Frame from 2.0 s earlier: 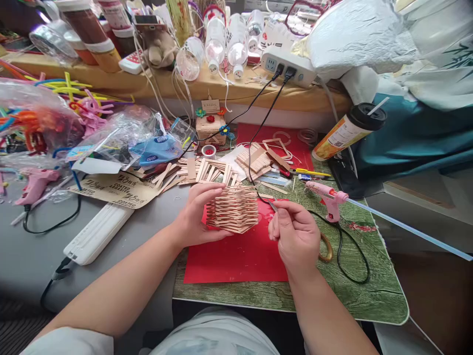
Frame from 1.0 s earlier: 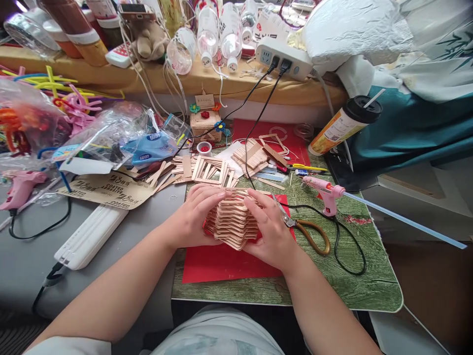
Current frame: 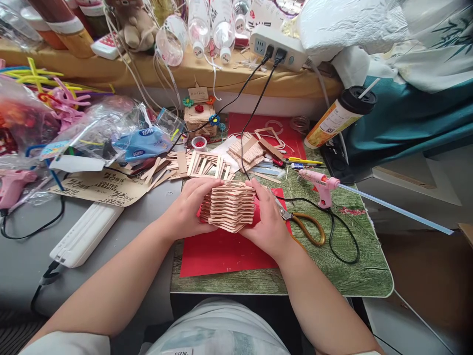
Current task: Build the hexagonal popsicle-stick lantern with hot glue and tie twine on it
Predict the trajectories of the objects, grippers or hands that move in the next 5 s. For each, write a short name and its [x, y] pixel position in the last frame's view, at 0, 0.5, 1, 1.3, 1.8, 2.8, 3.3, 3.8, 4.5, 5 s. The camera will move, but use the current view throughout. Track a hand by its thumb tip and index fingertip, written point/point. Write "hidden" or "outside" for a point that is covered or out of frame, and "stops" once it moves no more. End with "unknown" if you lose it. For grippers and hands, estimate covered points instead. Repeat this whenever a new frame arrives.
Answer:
left hand: [221, 221]/[223, 182] [220, 221]/[222, 180] [218, 219]/[223, 181] [219, 219]/[223, 182] [220, 220]/[220, 179] [222, 237]/[219, 180] [211, 213]/[213, 194] [207, 208]/[210, 203] [202, 209]/[209, 205] [202, 209]/[208, 204]
right hand: [229, 222]/[252, 179] [232, 220]/[257, 178] [233, 217]/[252, 178] [233, 218]/[252, 178] [231, 221]/[259, 177] [229, 223]/[259, 178] [228, 226]/[257, 179] [228, 226]/[256, 180] [230, 225]/[245, 188] [230, 223]/[251, 188]

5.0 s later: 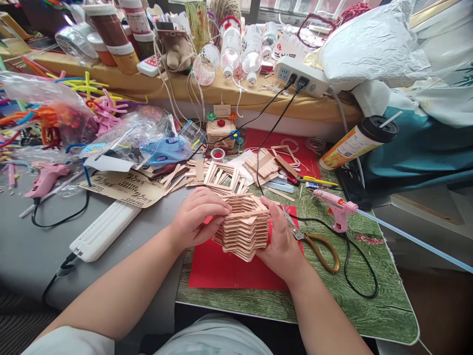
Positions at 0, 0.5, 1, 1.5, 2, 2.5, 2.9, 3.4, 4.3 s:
left hand: [222, 220]/[230, 216] [226, 219]/[225, 199] [224, 219]/[224, 199] [222, 214]/[224, 200] [219, 211]/[224, 202] [221, 213]/[228, 205] [228, 231]/[234, 204] [236, 253]/[242, 211] [222, 234]/[237, 195]
right hand: [245, 237]/[272, 205] [247, 235]/[276, 206] [249, 236]/[282, 211] [243, 245]/[279, 209] [242, 252]/[280, 206] [239, 248]/[267, 204] [240, 243]/[266, 199] [240, 242]/[262, 207] [240, 242]/[268, 200]

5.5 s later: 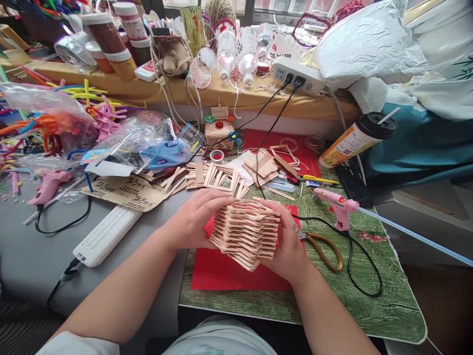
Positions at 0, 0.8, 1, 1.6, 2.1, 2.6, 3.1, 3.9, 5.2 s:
star-shaped popsicle-stick lantern: [247, 233] [247, 235] [245, 235] [246, 233] [247, 232] [250, 224] [248, 228] [249, 230] [246, 222]
left hand: [231, 246]/[237, 201] [238, 260]/[229, 212] [237, 263]/[226, 210] [239, 254]/[234, 210] [239, 254]/[232, 200] [234, 240]/[229, 190] [233, 242]/[228, 193] [237, 245]/[234, 194] [235, 233]/[238, 196]
right hand: [245, 250]/[269, 205] [253, 236]/[265, 201] [248, 241]/[262, 203] [251, 233]/[259, 205] [250, 237]/[268, 200] [250, 240]/[290, 206] [248, 252]/[303, 210] [254, 246]/[287, 209] [253, 242]/[270, 214]

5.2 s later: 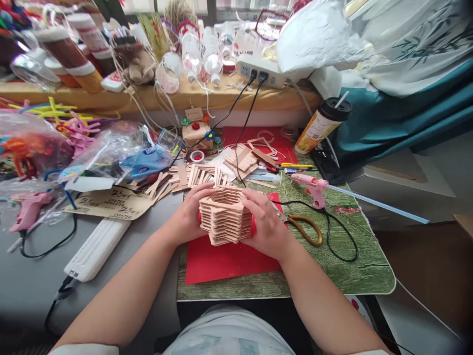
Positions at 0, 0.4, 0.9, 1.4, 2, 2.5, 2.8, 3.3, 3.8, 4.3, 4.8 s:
star-shaped popsicle-stick lantern: [225, 215] [224, 230] [225, 237] [224, 235] [223, 228] [223, 226] [217, 223] [216, 222] [216, 221] [220, 216] [223, 212]
left hand: [220, 227]/[215, 192] [211, 237]/[217, 212] [206, 260]/[207, 212] [208, 256]/[209, 211] [206, 248]/[208, 204] [213, 249]/[206, 198] [206, 237]/[203, 198] [206, 247]/[203, 197] [206, 249]/[204, 197] [205, 243]/[207, 193] [218, 235]/[207, 187]
right hand: [234, 232]/[241, 204] [240, 245]/[230, 231] [241, 267]/[253, 220] [233, 263]/[244, 213] [231, 256]/[242, 208] [231, 250]/[236, 211] [231, 248]/[234, 219] [237, 236]/[235, 230] [237, 233]/[234, 230] [243, 237]/[241, 232] [247, 240]/[243, 230]

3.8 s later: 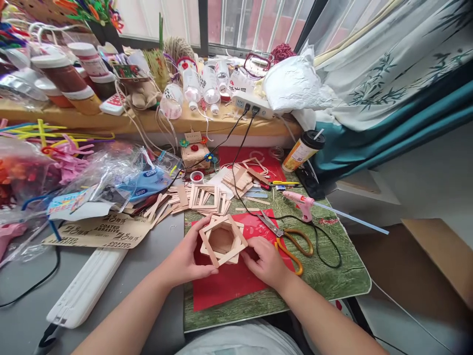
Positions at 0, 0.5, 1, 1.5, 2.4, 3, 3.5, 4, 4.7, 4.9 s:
star-shaped popsicle-stick lantern: [222, 242] [229, 237] [231, 233] [227, 244] [223, 244] [225, 242] [226, 240] [226, 239] [222, 235] [217, 230]
thin red pencil: hidden hidden hidden hidden hidden hidden [258, 201] [230, 228] [226, 215] [217, 208]
left hand: [217, 272]/[210, 218] [220, 267]/[213, 214] [230, 257]/[213, 209] [192, 229]/[199, 213] [223, 283]/[214, 221] [220, 272]/[211, 216] [222, 270]/[214, 219] [222, 273]/[212, 216] [218, 255]/[210, 214] [210, 247]/[203, 209]
right hand: [243, 251]/[240, 249] [251, 256]/[249, 252] [254, 258]/[251, 249] [260, 230]/[257, 231] [209, 175]/[208, 173] [210, 163]/[212, 168] [242, 203]/[244, 202] [268, 229]/[266, 240] [253, 249]/[252, 240] [254, 246]/[252, 240]

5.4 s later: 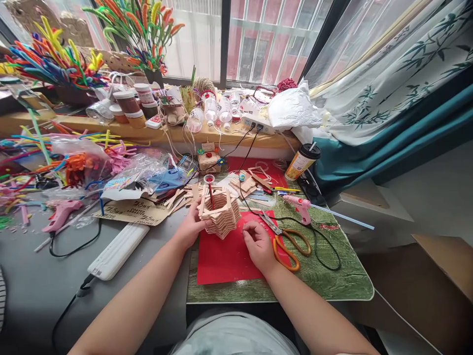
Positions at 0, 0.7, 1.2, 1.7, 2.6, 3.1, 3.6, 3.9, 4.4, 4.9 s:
star-shaped popsicle-stick lantern: [220, 213] [218, 213] [239, 231] [234, 228] stops
thin red pencil: [211, 194] [210, 192] [243, 221] [237, 219] [261, 190] hidden hidden hidden hidden hidden
square popsicle-stick frame: [214, 196] [214, 196] [214, 196] [214, 196] [214, 196] [214, 196] [214, 196] [217, 197] [222, 207] [231, 224]
left hand: [213, 221]/[209, 197] [206, 213]/[212, 197] [236, 251]/[229, 212] [230, 246]/[223, 206] [227, 248]/[221, 210] [204, 205]/[204, 201] [213, 204]/[216, 203] [210, 203]/[213, 202] [209, 206]/[213, 206] [218, 234]/[224, 229]
right hand: [244, 231]/[243, 231] [241, 232]/[241, 231] [263, 221]/[255, 215] [253, 219]/[250, 211] [255, 188]/[255, 187] [254, 202]/[253, 203] [263, 223]/[257, 230] [262, 223]/[257, 227] [262, 218]/[257, 215] [251, 223]/[246, 218]

